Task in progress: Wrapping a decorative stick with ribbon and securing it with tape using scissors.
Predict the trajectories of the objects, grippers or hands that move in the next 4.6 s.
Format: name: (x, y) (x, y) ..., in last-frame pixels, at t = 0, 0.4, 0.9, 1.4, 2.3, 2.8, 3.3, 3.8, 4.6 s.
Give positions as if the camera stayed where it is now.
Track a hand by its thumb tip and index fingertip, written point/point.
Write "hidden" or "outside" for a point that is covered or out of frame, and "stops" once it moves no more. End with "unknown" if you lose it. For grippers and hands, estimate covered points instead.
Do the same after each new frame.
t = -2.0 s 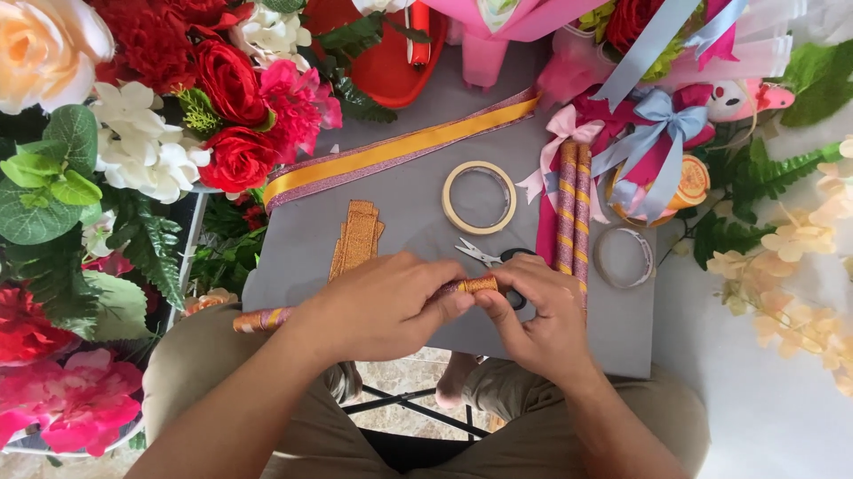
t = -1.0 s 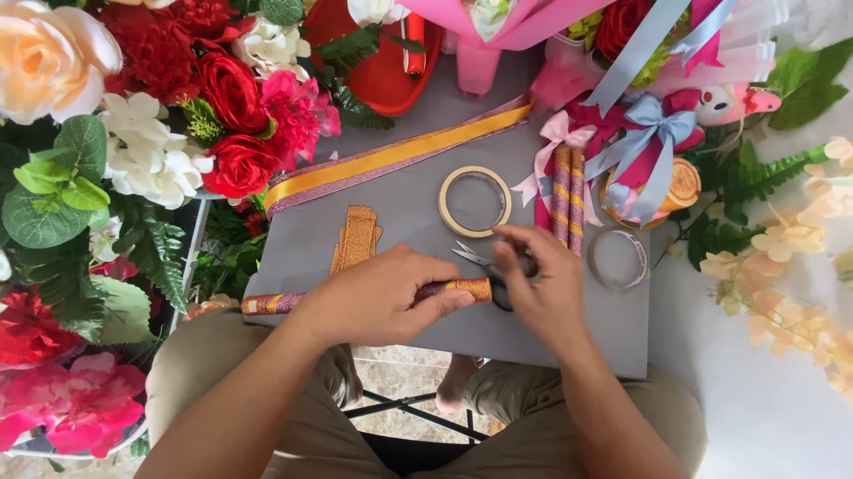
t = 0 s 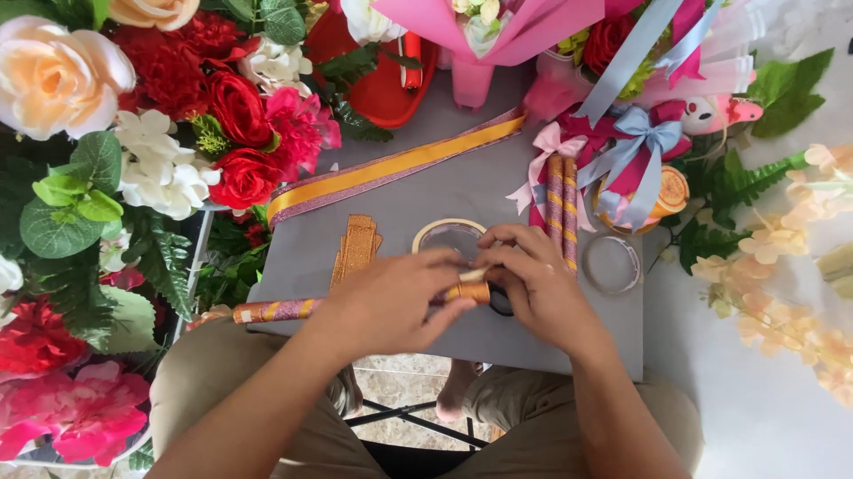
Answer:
cream tape roll: (450, 249) (450, 251) (442, 242) (448, 248) (430, 231) (428, 227) (434, 226) (441, 233) (442, 234)
small black-handled scissors: (494, 290) (494, 290) (494, 290) (494, 290) (493, 276) (522, 254) (518, 262) (503, 268) (502, 267)
left hand: (466, 301)/(448, 304) (472, 321)/(461, 306) (472, 314)/(452, 305) (472, 317)/(457, 304) (460, 301)/(441, 296) (458, 295)/(438, 293) (457, 290)/(448, 292) (458, 298)/(452, 300) (457, 301)/(456, 299)
right hand: (489, 267)/(478, 269) (500, 260)/(492, 236) (495, 250)/(486, 249) (499, 248)/(494, 254) (507, 293)/(511, 273) (536, 263)/(523, 243) (486, 296)/(502, 258) (477, 307)/(489, 272) (478, 297)/(486, 279)

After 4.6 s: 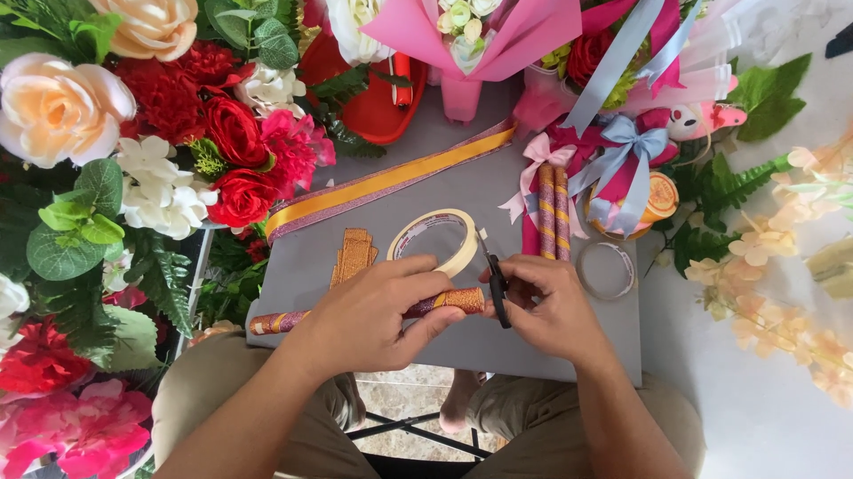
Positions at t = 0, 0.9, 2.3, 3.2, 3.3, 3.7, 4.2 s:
ribbon-wrapped decorative stick: (368, 313) (365, 310) (348, 298) (366, 298) (368, 297) (373, 294) (395, 296)
cream tape roll: (432, 245) (431, 241) (401, 223) (422, 241) (421, 240) (420, 237) (426, 236)
left hand: (450, 310)/(450, 308) (450, 306)/(447, 308) (433, 270)/(428, 276) (433, 261)/(429, 294) (434, 260)/(428, 295) (434, 258)/(429, 292) (446, 257)/(444, 287)
right hand: (472, 305)/(480, 287) (479, 294)/(489, 286) (467, 256)/(464, 256) (467, 247)/(464, 245) (465, 252)/(464, 246) (470, 266)/(470, 241) (485, 263)/(480, 268)

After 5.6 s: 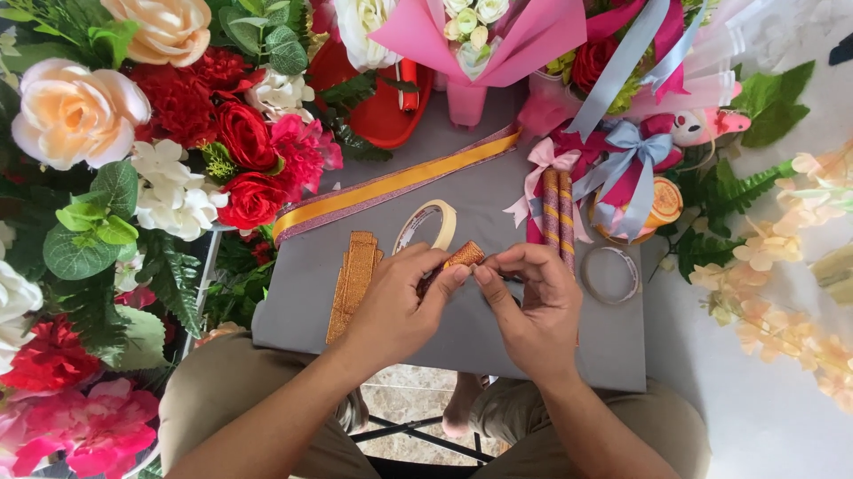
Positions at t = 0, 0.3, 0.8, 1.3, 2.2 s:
ribbon-wrapped decorative stick: (411, 299) (411, 301) (413, 301) (420, 300) (431, 297)
cream tape roll: (424, 233) (422, 232) (421, 231) (440, 241) (458, 246)
left hand: (463, 264)/(461, 283) (462, 269)/(458, 284) (464, 269)/(459, 283) (464, 274)/(458, 296) (470, 267)/(465, 307)
right hand: (480, 271)/(497, 259) (480, 272)/(497, 260) (480, 271)/(495, 260) (476, 272)/(493, 242) (488, 278)/(471, 275)

